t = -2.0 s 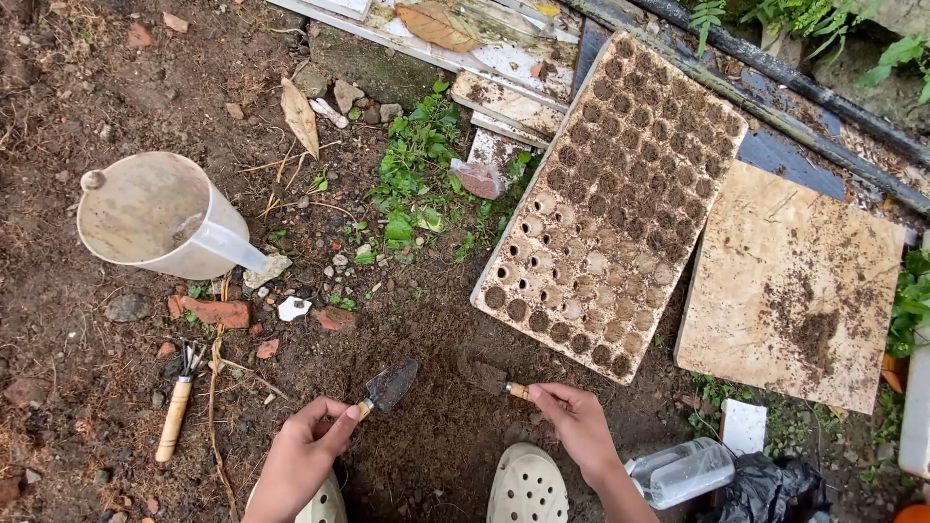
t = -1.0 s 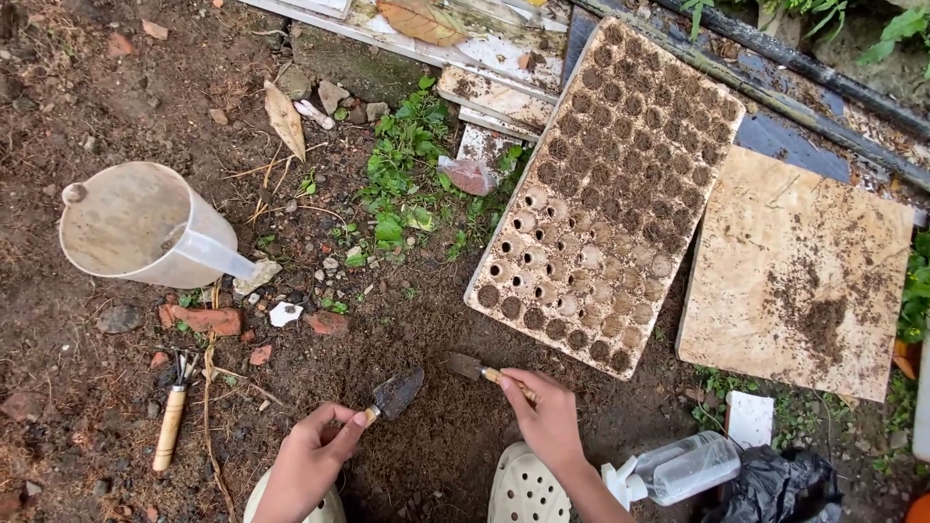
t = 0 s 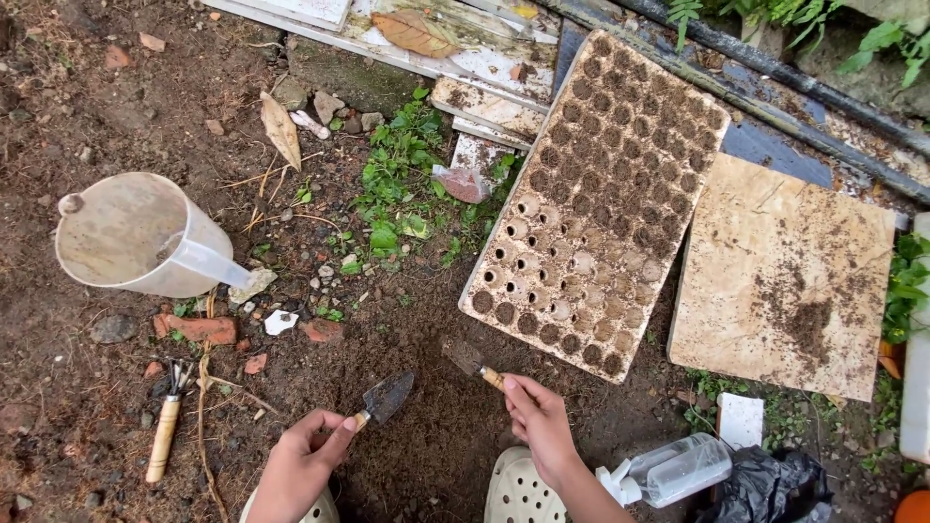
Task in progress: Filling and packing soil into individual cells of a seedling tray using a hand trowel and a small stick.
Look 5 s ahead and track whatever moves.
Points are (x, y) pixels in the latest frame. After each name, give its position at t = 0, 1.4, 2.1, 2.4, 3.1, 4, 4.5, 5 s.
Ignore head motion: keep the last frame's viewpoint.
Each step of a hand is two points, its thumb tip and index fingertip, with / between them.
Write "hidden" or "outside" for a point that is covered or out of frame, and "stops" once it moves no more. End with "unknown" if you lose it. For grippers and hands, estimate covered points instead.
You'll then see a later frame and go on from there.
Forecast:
narrow mini trowel with wooden handle: (482, 370) (661, 410) (660, 416) (665, 421) (666, 404) (654, 411) (509, 390) (480, 383)
right hand: (510, 383)/(494, 377) (660, 445)/(674, 425) (664, 453)/(667, 434) (668, 453)/(678, 440) (692, 432)/(679, 426) (678, 438)/(662, 435) (532, 410)/(526, 389) (499, 397)/(493, 384)

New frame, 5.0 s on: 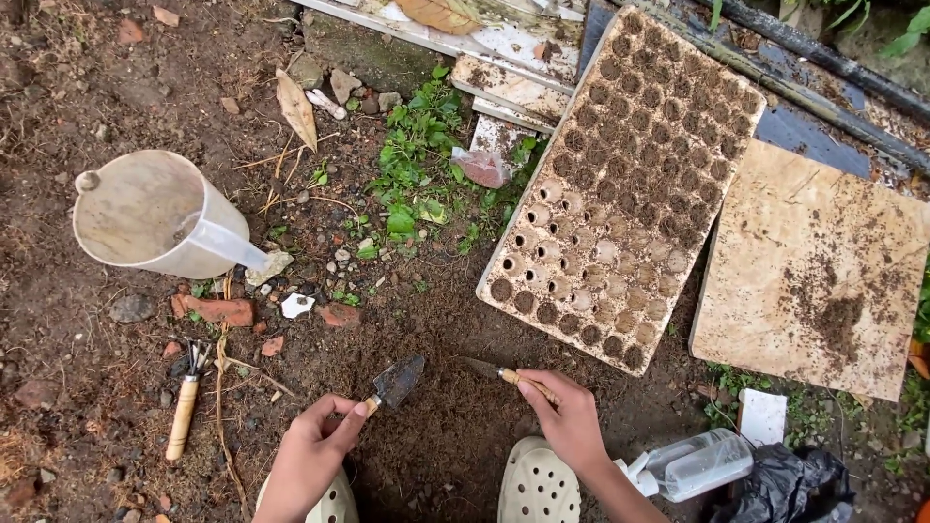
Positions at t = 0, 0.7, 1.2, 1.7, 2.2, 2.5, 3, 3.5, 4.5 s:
narrow mini trowel with wooden handle: (503, 373) (526, 371) (581, 367) (589, 339) (577, 346) (582, 345) (576, 349) (579, 343) (607, 337)
right hand: (522, 388)/(516, 375) (554, 382)/(540, 380) (613, 385)/(596, 379) (595, 366)/(606, 348) (596, 369)/(588, 359) (608, 369)/(597, 359) (602, 369)/(591, 366) (602, 364)/(593, 355) (628, 360)/(625, 345)

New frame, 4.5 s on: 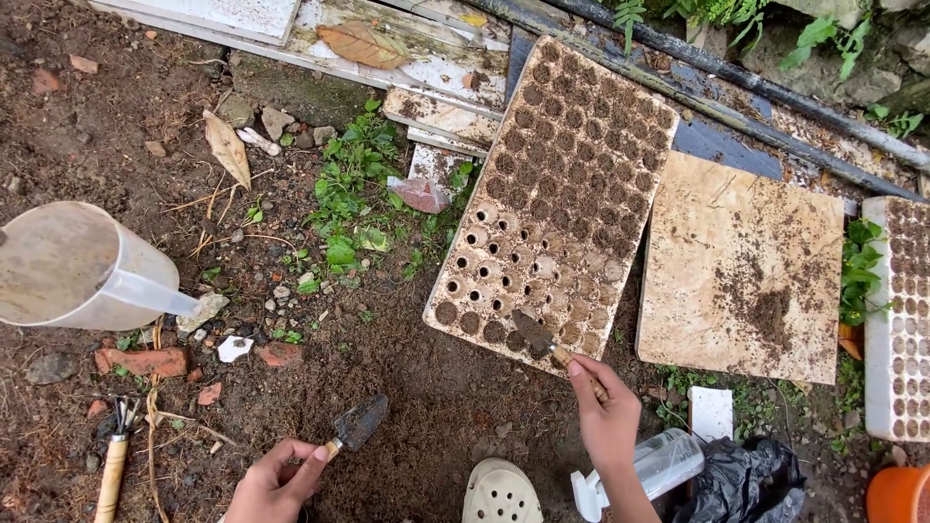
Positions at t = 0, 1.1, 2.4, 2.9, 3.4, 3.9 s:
wide dark-bladed mini trowel with wooden handle: (347, 434) (342, 436) (332, 435) (330, 439) stops
narrow mini trowel with wooden handle: (554, 350) (546, 352) (526, 356) (522, 358) (457, 382) (436, 394)
left hand: (324, 458)/(325, 471) (318, 457)/(320, 472) (311, 462)/(313, 475) stops
right hand: (574, 370)/(571, 356) (568, 370)/(560, 355) (554, 373)/(546, 362) (546, 375)/(542, 362) (482, 399)/(476, 380) (457, 415)/(454, 393)

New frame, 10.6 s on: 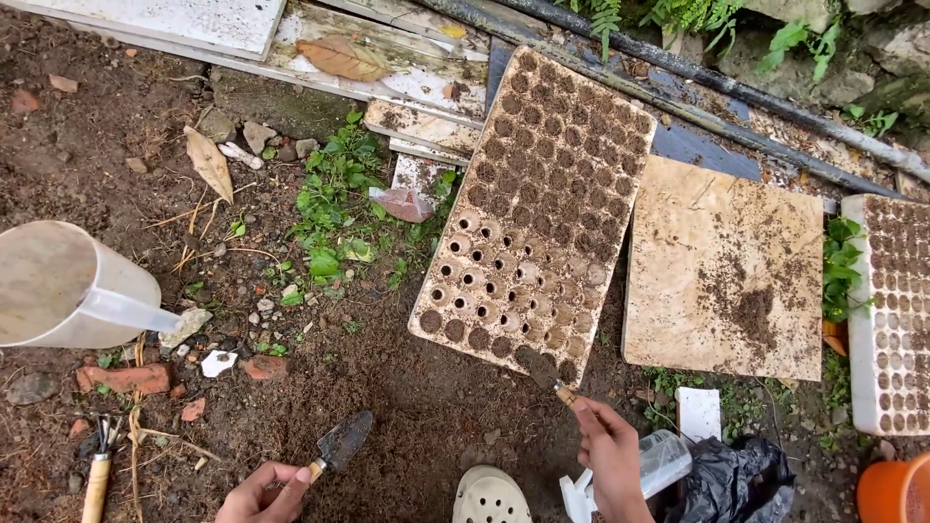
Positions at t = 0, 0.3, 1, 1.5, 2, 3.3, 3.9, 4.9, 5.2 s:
wide dark-bladed mini trowel with wooden handle: (330, 455) (330, 454) (328, 457) (325, 460) (326, 459) (311, 463) (299, 471) (302, 471) (311, 468)
narrow mini trowel with wooden handle: (558, 386) (558, 386) (568, 387) (564, 378) (560, 380) (451, 382) (443, 389) (446, 409) (483, 414)
left hand: (304, 478)/(308, 486) (305, 479)/(309, 486) (303, 480)/(305, 488) (300, 479)/(301, 491) (301, 481)/(302, 491) (286, 490)/(294, 507) (273, 496)/(281, 514) (277, 497)/(285, 515) (282, 495)/(288, 509)
right hand: (581, 407)/(570, 403) (584, 407)/(571, 401) (593, 407)/(581, 397) (590, 394)/(584, 380) (588, 394)/(579, 382) (470, 408)/(468, 382) (462, 414)/(453, 388) (475, 415)/(462, 408) (517, 427)/(501, 415)

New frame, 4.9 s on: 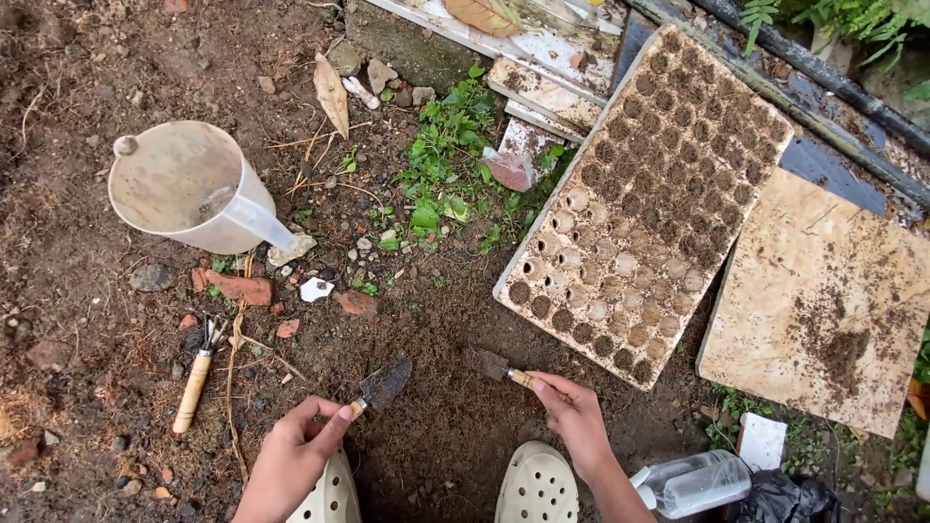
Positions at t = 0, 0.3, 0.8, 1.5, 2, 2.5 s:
wide dark-bladed mini trowel with wooden handle: (371, 397) (372, 396) (372, 388) (376, 384) (375, 387) (400, 375)
narrow mini trowel with wooden handle: (510, 373) (548, 387) (663, 402) (644, 400) stops
left hand: (347, 414)/(350, 432) (345, 414)/(347, 427) (347, 410)/(348, 418) (349, 407)/(350, 413) (349, 407)/(351, 414) (376, 393)/(377, 402)
right hand: (540, 386)/(526, 376) (583, 408)/(566, 393) (675, 438)/(674, 419) (667, 429)/(655, 419) (655, 428)/(647, 413) (660, 431)/(646, 414)

